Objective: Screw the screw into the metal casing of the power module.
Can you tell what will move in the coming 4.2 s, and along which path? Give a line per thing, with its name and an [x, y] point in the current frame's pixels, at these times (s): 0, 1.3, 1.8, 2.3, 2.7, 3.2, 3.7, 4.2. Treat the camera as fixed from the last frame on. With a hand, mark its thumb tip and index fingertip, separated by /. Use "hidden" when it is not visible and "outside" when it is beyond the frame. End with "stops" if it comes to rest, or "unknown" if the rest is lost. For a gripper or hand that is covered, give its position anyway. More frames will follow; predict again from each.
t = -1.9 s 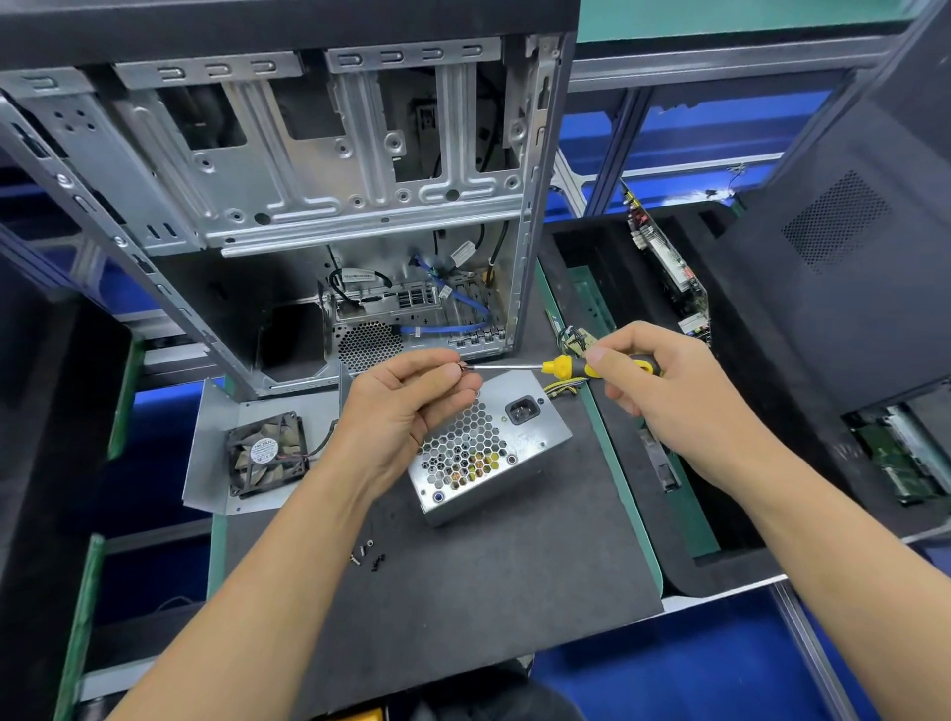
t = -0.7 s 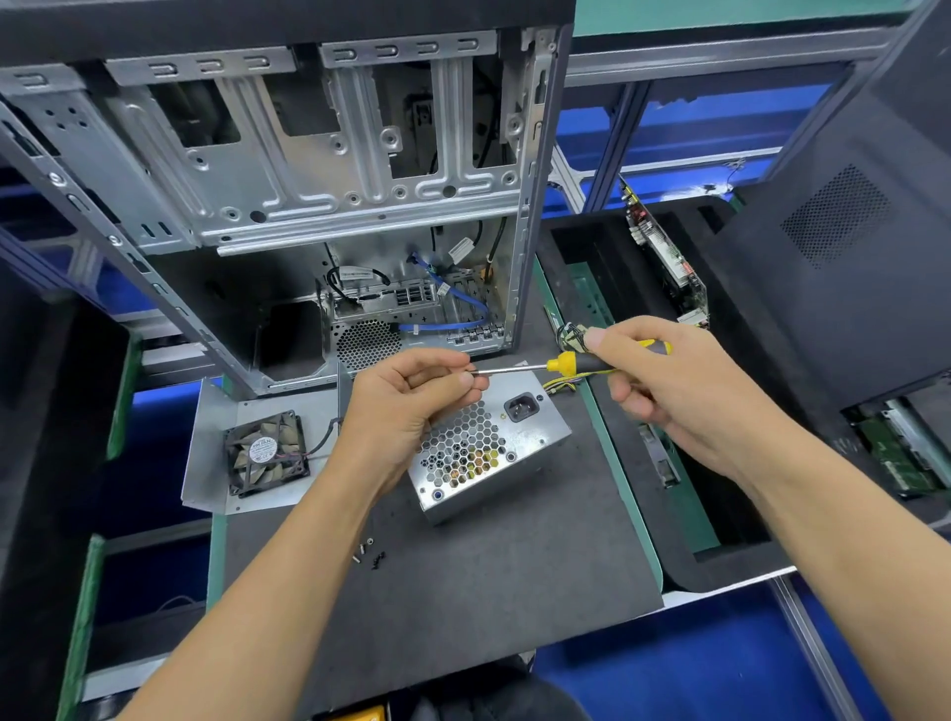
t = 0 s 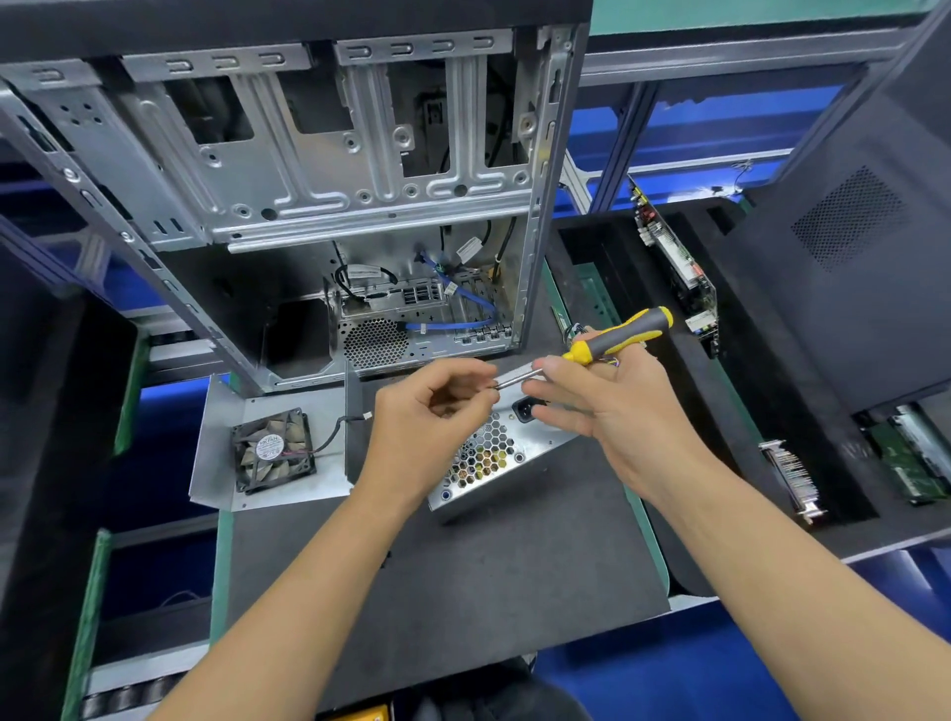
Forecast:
yellow and black screwdriver: [594, 348] [534, 352] [538, 336] [520, 362] [528, 377] [528, 370] [530, 364] [524, 362]
metal power supply module: [496, 446] [501, 442] [507, 435] [507, 429] stops
small dark screw: [493, 387] hidden hidden [516, 411] stops
left hand: [491, 396]/[496, 371] [511, 419]/[506, 410] [511, 413]/[507, 408] [516, 426]/[504, 411] [544, 457]/[506, 373] stops
right hand: [545, 354]/[567, 346] [507, 383]/[536, 359] [507, 352]/[533, 298] [505, 351]/[512, 335] [506, 349]/[535, 339] [510, 337]/[531, 328] [524, 315]/[507, 325] [515, 350]/[526, 343]

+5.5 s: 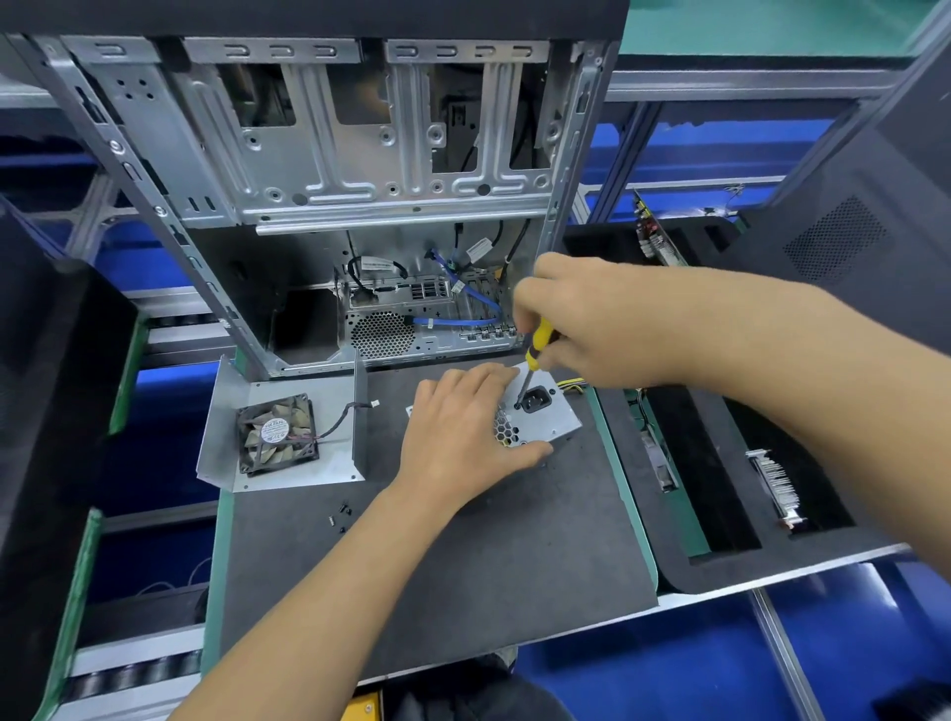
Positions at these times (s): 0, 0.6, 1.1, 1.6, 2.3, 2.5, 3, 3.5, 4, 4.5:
yellow and black screwdriver: [538, 346] [549, 356] [542, 351] [568, 334] [594, 467] [574, 468] [583, 474] stops
metal power supply module: [513, 418] [512, 417] [513, 417] [506, 417] [471, 422] stops
black cooling fan: [276, 433] [276, 433] [276, 433] [276, 433] [276, 433] [276, 433] [298, 430] [397, 371] [467, 457] [486, 462]
left hand: [549, 447]/[512, 367] [549, 446]/[511, 368] [548, 447]/[511, 369] [538, 455]/[489, 365] [486, 506]/[492, 478] [400, 428]/[401, 420] [291, 469]/[292, 384] [398, 402]/[384, 300] [454, 467]/[474, 425] [489, 465]/[500, 430]
right hand: [534, 353]/[532, 335] [550, 351]/[558, 326] [550, 341]/[531, 340] [575, 329]/[581, 325] [587, 483]/[595, 479] [580, 462]/[599, 456] [562, 382]/[566, 365] [435, 397]/[419, 375] [535, 440]/[527, 442] [543, 439]/[538, 437]

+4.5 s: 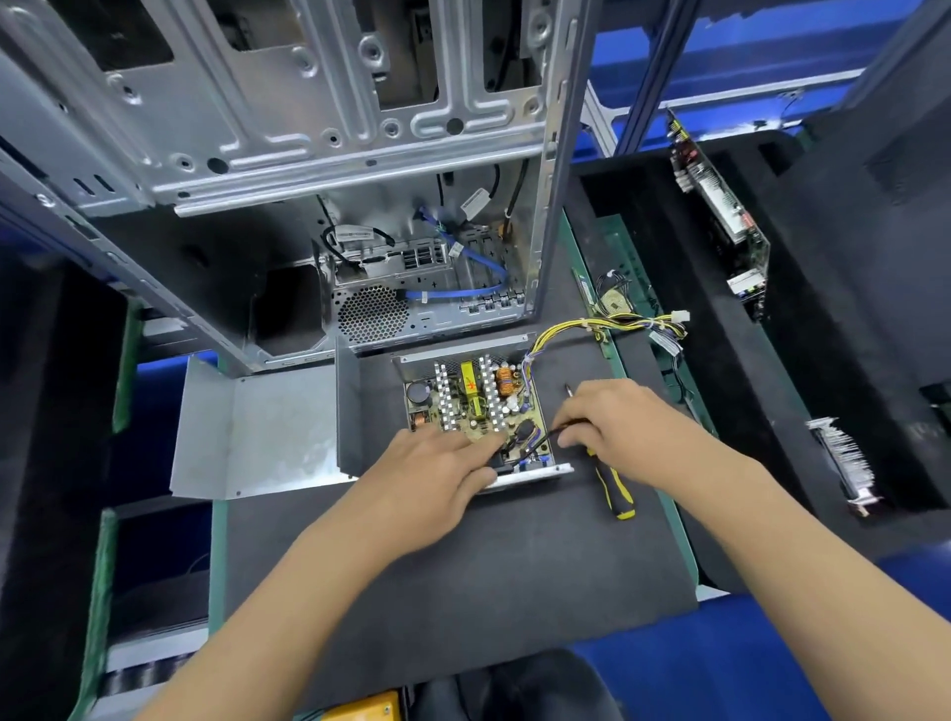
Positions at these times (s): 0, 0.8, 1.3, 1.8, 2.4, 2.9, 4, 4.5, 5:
black cooling fan: [487, 462] [465, 468] [470, 469] [469, 468] [471, 468] [471, 469] [452, 475] stops
left hand: [491, 464]/[505, 420] [467, 463]/[467, 478] [468, 463]/[464, 475] [469, 465]/[467, 475] [470, 463]/[468, 473] [470, 462]/[466, 473] [463, 491]/[462, 445] [288, 555]/[293, 546] [324, 527]/[329, 510]
right hand: [556, 428]/[551, 423] [544, 445]/[547, 432] [542, 449]/[545, 444] [550, 448]/[537, 444] [549, 453]/[540, 447] [548, 456]/[537, 447] [570, 447]/[546, 431] [377, 559]/[385, 543] [359, 529]/[371, 522]

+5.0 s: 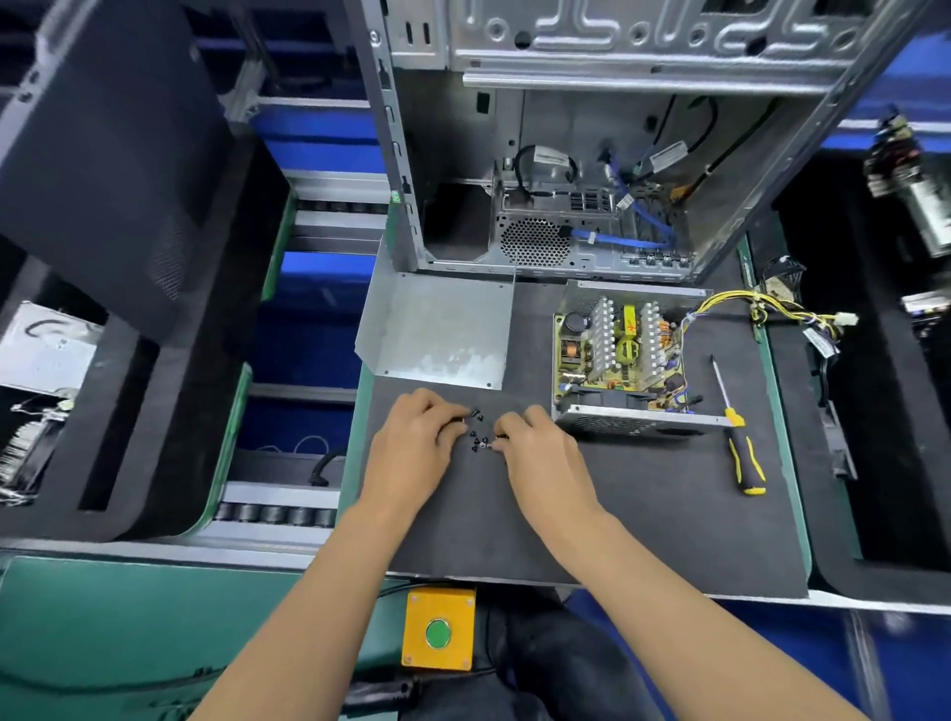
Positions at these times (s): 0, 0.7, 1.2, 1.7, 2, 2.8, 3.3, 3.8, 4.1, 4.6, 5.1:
metal power supply module: [629, 358] [629, 358] [629, 358] [629, 358] [629, 358] [663, 346] [648, 315] [642, 321] [635, 323] stops
black cooling fan: [602, 398] [602, 398] [602, 398] [602, 398] [602, 398] [640, 349] [624, 312] [620, 323] [619, 322] [633, 317] [633, 317]
small silver screw: hidden hidden hidden hidden [605, 444] [605, 444] [600, 441] [681, 427] [783, 264] [714, 239] [665, 250]
left hand: [460, 422]/[465, 410] [450, 416]/[457, 416] [466, 407]/[472, 411] [588, 483]/[594, 473] [580, 450]/[563, 427] [623, 289]/[622, 326] [611, 261]/[630, 297] [622, 270]/[630, 299] [630, 287]/[637, 301] [646, 284]/[645, 295] [641, 287]/[645, 291]
right hand: [497, 431]/[503, 430] [500, 435]/[494, 425] [539, 456]/[537, 454] [627, 474]/[637, 461] [654, 457]/[686, 450] [762, 311]/[742, 312] [591, 441]/[604, 425] [671, 440]/[676, 434] [764, 290]/[772, 272] [711, 258]/[704, 244] [665, 247]/[654, 250]

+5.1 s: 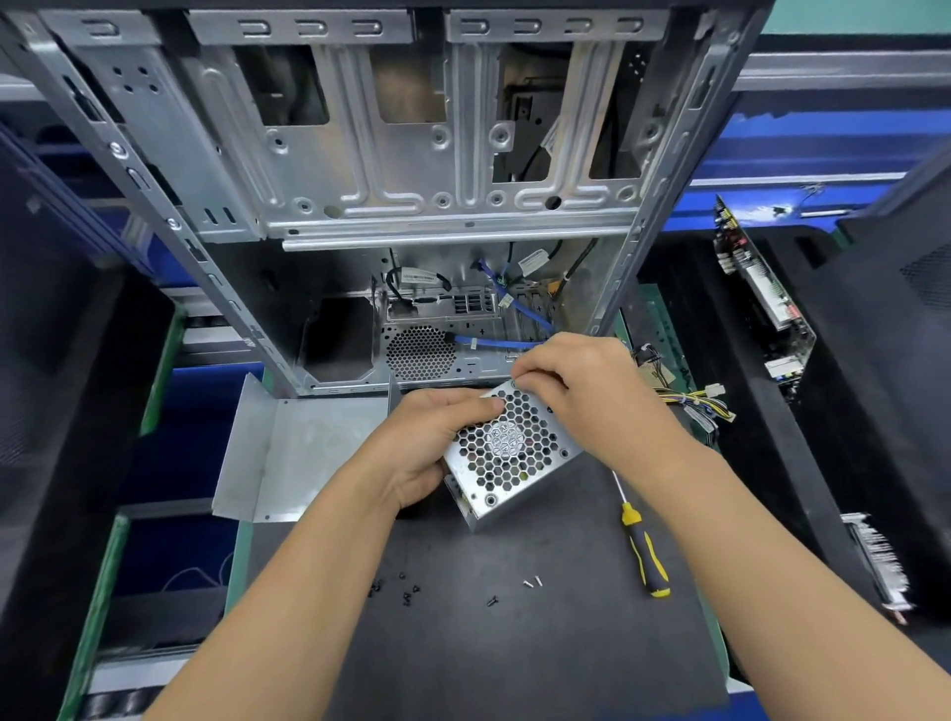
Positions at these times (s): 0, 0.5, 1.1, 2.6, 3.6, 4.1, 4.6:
yellow and black screwdriver: [636, 532] [636, 532] [636, 532] [720, 423] [611, 329] [532, 324] [525, 332]
small silver screw: [514, 381] [507, 390] [513, 387] [522, 395] [519, 391] [528, 402] [521, 400]
left hand: [504, 412]/[512, 412] [503, 412]/[511, 411] [504, 403]/[511, 409] [521, 397]/[508, 405] [520, 396]/[509, 405] [520, 399]/[510, 403] [515, 403]/[509, 402]
right hand: [520, 372]/[511, 373] [509, 382]/[508, 379] [523, 377]/[511, 373] [740, 412]/[743, 420] [639, 282]/[647, 311] [510, 280]/[531, 280] [527, 288]/[540, 302]

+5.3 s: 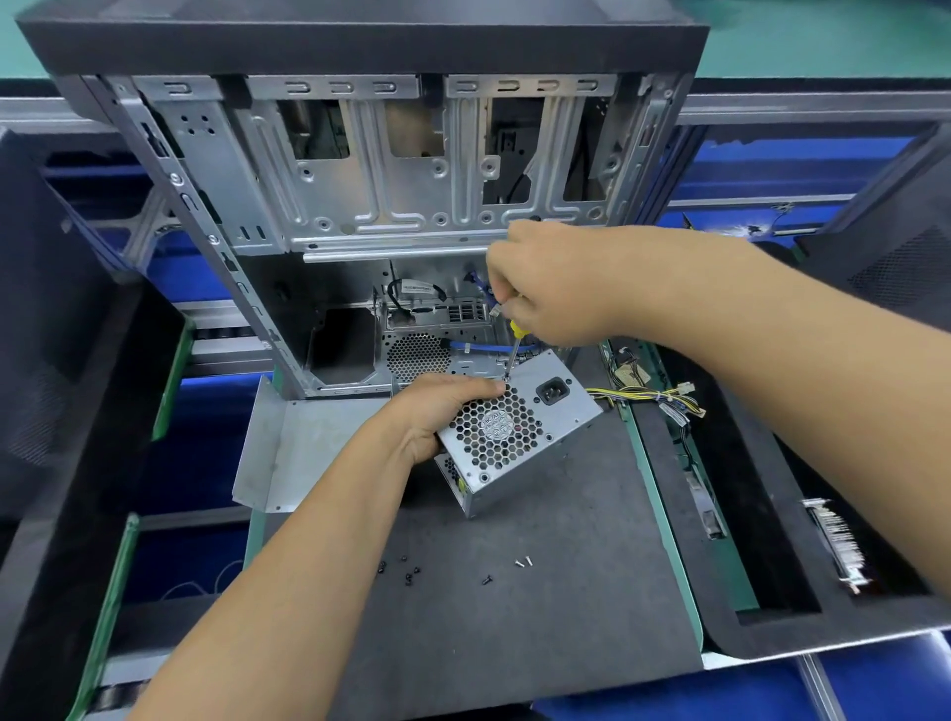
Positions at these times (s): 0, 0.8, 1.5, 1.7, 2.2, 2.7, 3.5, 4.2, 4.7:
yellow and black screwdriver: [519, 326] [511, 314] [510, 331] [514, 298] [517, 338] [518, 331] [531, 336] [513, 343] [583, 315]
left hand: [505, 396]/[501, 398] [504, 393]/[506, 385] [505, 391]/[506, 388] [505, 389]/[506, 390] [505, 392]/[507, 394] [505, 393]/[506, 393] [505, 395]/[504, 379] [501, 392]/[505, 376] [417, 418]/[429, 425]
right hand: [519, 303]/[512, 307] [519, 297]/[482, 306] [489, 291]/[497, 282] [489, 304]/[504, 290] [496, 314]/[513, 303] [519, 288]/[534, 292] [515, 303]/[551, 296] [510, 317]/[507, 299] [584, 317]/[586, 314]

